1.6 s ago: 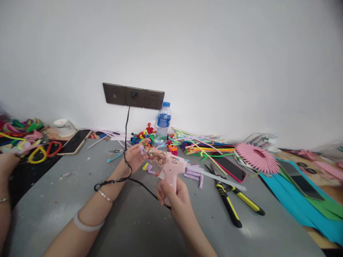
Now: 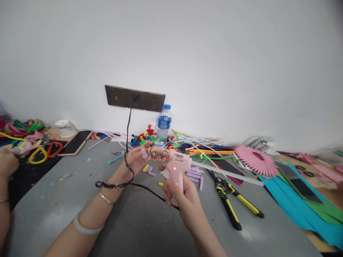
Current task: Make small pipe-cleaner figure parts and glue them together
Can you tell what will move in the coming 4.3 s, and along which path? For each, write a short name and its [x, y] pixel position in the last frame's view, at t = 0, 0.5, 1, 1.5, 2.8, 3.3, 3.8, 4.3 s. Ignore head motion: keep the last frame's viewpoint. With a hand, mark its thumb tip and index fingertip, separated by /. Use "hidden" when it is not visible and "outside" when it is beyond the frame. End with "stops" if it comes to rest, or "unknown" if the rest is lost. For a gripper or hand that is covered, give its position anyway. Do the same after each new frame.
pink hot glue gun: [175, 163] [106, 135] [70, 120] [96, 156] [23, 127] stops
folded purple pipe-cleaner part: [145, 153] [153, 156] [161, 159] [159, 157] [153, 153] [153, 156] [155, 157] [157, 159]

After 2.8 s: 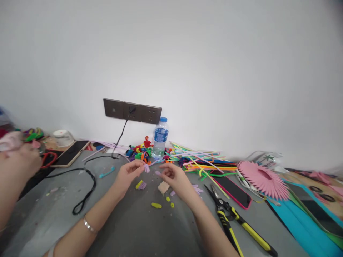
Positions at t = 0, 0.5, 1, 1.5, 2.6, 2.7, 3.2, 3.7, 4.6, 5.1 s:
folded purple pipe-cleaner part: [146, 168] [147, 171] [150, 173] [151, 175] stops
left hand: [146, 167]/[145, 170] [147, 169]/[144, 174] [147, 171]/[146, 176] [148, 174]/[148, 179] [149, 175]/[149, 179] [149, 174]/[149, 179] [149, 175]/[149, 178] [149, 173]/[149, 176] [150, 175]/[150, 178] [149, 176]/[148, 180]
right hand: [158, 173]/[158, 170] [157, 168]/[158, 172] [155, 172]/[156, 176] [154, 176]/[157, 180] stops

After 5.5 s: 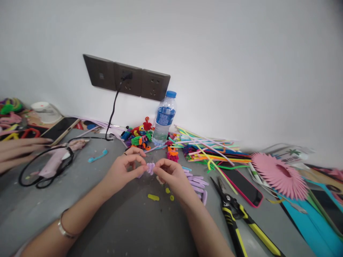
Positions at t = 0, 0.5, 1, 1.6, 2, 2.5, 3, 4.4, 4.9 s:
right hand: [151, 167]/[156, 171] [152, 167]/[155, 171] [153, 167]/[156, 172] [159, 171]/[154, 173] [159, 171]/[154, 174] [159, 171]/[154, 174] [160, 172]/[155, 174] [155, 165]/[155, 169] [158, 164]/[158, 169]

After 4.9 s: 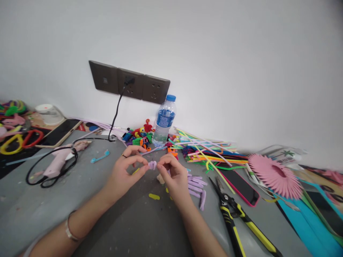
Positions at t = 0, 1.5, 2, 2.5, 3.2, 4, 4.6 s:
pink hot glue gun: [62, 156] [63, 148] [65, 127] [170, 156] [174, 177] stops
folded purple pipe-cleaner part: [151, 166] [144, 156] [146, 155] [145, 155] [144, 154] [142, 154] [141, 151]
small purple pipe-cleaner piece: [155, 165] [146, 157] [148, 156] [148, 156] [148, 156] [145, 155] [144, 153]
left hand: [146, 163]/[146, 167] [140, 156]/[140, 158] [140, 155]/[141, 157] unknown
right hand: [159, 164]/[159, 169] [38, 175]/[62, 148] [51, 143]/[71, 137] [170, 173]/[146, 164] [172, 190]/[155, 183] [170, 190]/[156, 186] [168, 190]/[156, 189]

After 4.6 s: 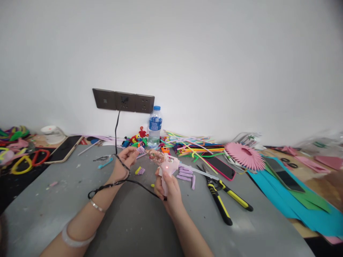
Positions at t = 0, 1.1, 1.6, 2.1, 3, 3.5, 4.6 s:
pink hot glue gun: [168, 165] [168, 166] [167, 153] [82, 133] [93, 162] stops
folded purple pipe-cleaner part: [141, 150] [140, 149] [141, 150] [150, 158] [144, 152] [145, 155] [149, 158]
small purple pipe-cleaner piece: [144, 151] [142, 150] [144, 151] [152, 158] [147, 153] [148, 156] [152, 158]
short yellow pipe-cleaner piece: [152, 186] [152, 186] [152, 186] hidden hidden [158, 171] [158, 157]
left hand: [138, 151]/[138, 152] [136, 150]/[135, 151] [139, 151]/[138, 152] [148, 158]/[145, 159] [141, 154]/[140, 155] [143, 155]/[141, 157] [148, 158]/[145, 160]
right hand: [164, 171]/[156, 175] [164, 171]/[155, 176] [166, 159]/[152, 159] [72, 145]/[87, 142] [149, 185]/[146, 185] [157, 172]/[156, 169] [156, 157]/[157, 155]

